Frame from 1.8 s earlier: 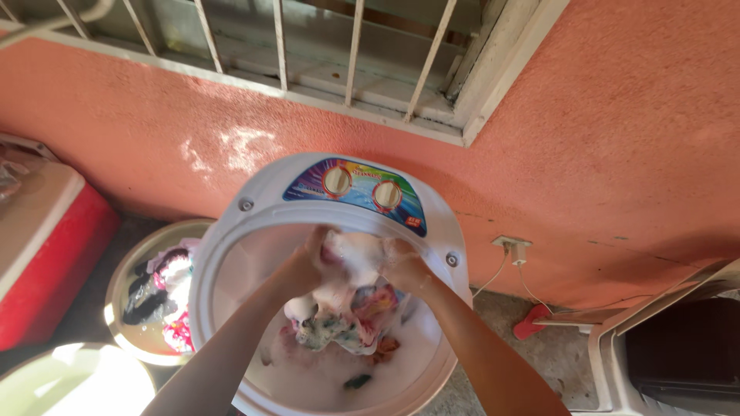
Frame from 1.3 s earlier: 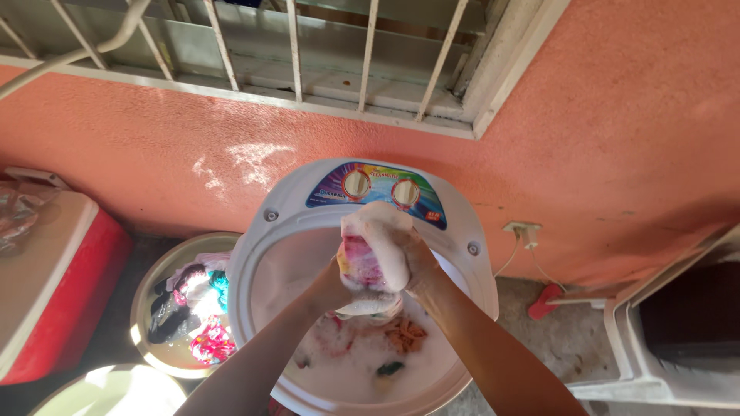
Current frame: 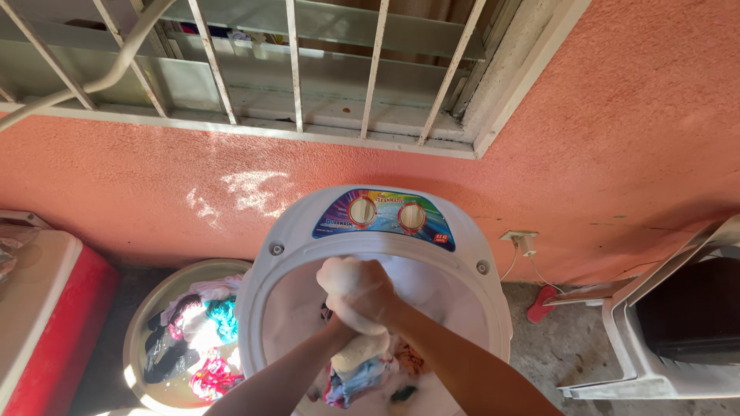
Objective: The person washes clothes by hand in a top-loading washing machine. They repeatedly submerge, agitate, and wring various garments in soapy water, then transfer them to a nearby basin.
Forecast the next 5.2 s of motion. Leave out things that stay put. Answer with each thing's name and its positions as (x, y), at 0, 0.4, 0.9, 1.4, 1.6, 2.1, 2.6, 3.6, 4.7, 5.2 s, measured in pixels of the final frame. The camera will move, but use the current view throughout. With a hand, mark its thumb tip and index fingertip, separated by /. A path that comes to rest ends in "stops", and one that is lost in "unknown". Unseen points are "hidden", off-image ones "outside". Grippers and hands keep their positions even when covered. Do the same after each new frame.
multicolored floral garment: (356, 335) (358, 316) (345, 313) (347, 313) (351, 316) (346, 292) (356, 271) (369, 287) (177, 330) (177, 330)
left hand: (384, 302)/(385, 294) (374, 292)/(369, 284) (362, 304)/(354, 291) (365, 308)/(357, 295) (366, 317)/(357, 303) (371, 348)/(361, 303) (363, 299)/(367, 298) (388, 320)/(379, 299) (256, 300)/(254, 280) (343, 319)/(342, 302)
right hand: (329, 286)/(325, 262) (353, 278)/(351, 256) (346, 315)/(340, 311) (345, 309)/(339, 305) (341, 314)/(338, 304) (348, 315)/(334, 286) (347, 291)/(349, 262) (370, 284)/(354, 277) (252, 295)/(252, 290) (381, 317)/(387, 303)

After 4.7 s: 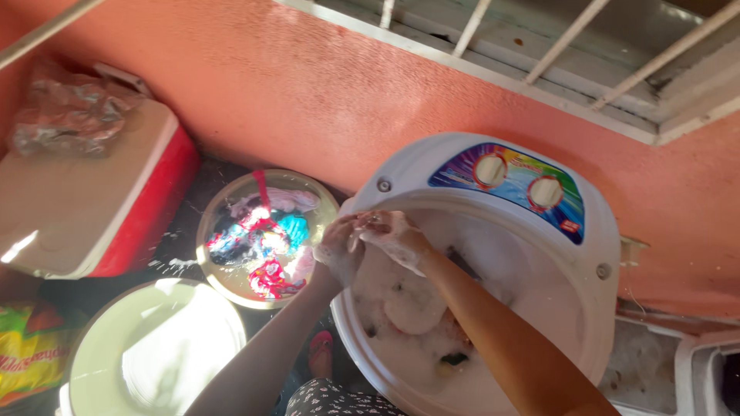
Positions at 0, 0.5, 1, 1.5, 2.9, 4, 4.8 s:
bundle of gray, red and beige clothes: (460, 263) (460, 263) (420, 283) (453, 318) (504, 287) (495, 301) (507, 307)
left hand: (360, 241)/(363, 219) (412, 276)/(414, 258) (400, 309)/(401, 286) (438, 347)/(447, 305) (514, 351)/(477, 265) (504, 290)/(491, 256) (568, 307)/(588, 267)
right hand: (363, 236)/(361, 230) (457, 290)/(465, 277) (421, 327)/(426, 312) (464, 320)/(464, 301) (509, 290)/(515, 269) (508, 315)/(514, 282) (481, 319)/(491, 263)

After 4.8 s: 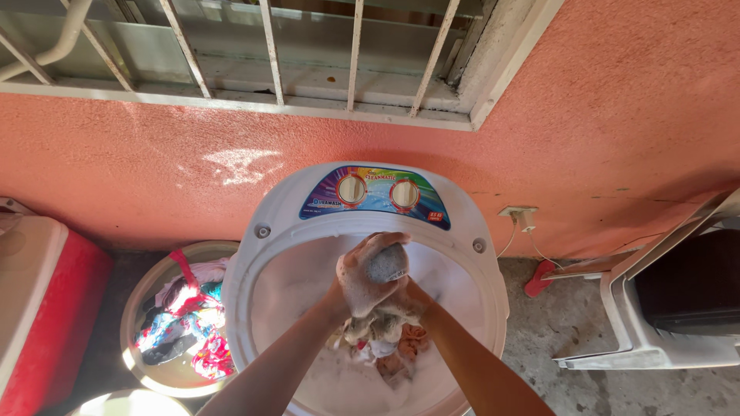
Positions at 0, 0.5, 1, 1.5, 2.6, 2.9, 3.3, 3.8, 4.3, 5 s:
bundle of gray, red and beige clothes: (379, 295) (378, 297) (379, 283) (382, 274) (353, 276) (336, 271) (364, 285) (333, 264) (220, 260) (209, 310)
left hand: (402, 278)/(402, 240) (390, 264)/(381, 273) (399, 319)/(348, 234) (387, 312)/(381, 265) (371, 281)/(352, 266) (359, 274)/(344, 262) (351, 281)/(337, 261) (341, 280)/(328, 270) (183, 282)/(123, 267) (300, 285)/(304, 276)
right hand: (367, 313)/(371, 261) (356, 319)/(358, 277) (364, 294)/(370, 263) (358, 278)/(370, 241) (382, 251)/(349, 257) (364, 257)/(343, 260) (349, 257)/(331, 259) (343, 265)/(334, 263) (182, 233)/(180, 242) (303, 258)/(300, 259)

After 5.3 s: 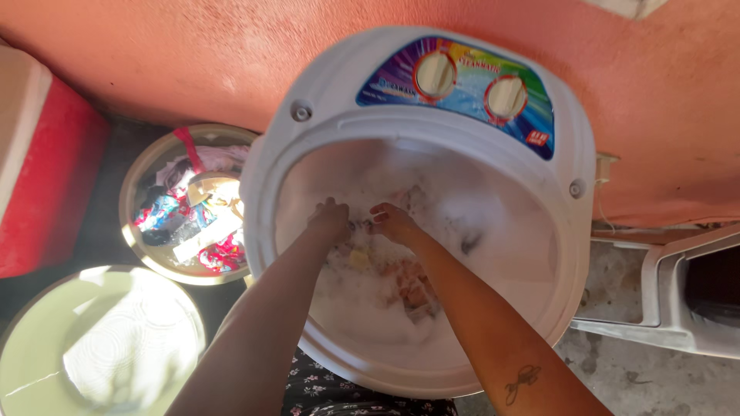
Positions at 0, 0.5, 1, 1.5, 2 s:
pale yellow garment: (360, 259) (389, 272) (434, 292) (472, 275) (482, 233)
left hand: (346, 237)/(343, 219) (355, 262)/(353, 246) (459, 277)/(483, 266) (493, 266)/(499, 243) (454, 242)/(456, 221)
right hand: (366, 232)/(371, 215) (381, 256)/(380, 222) (441, 312)/(427, 285) (488, 260)/(479, 240) (574, 245)/(574, 205)

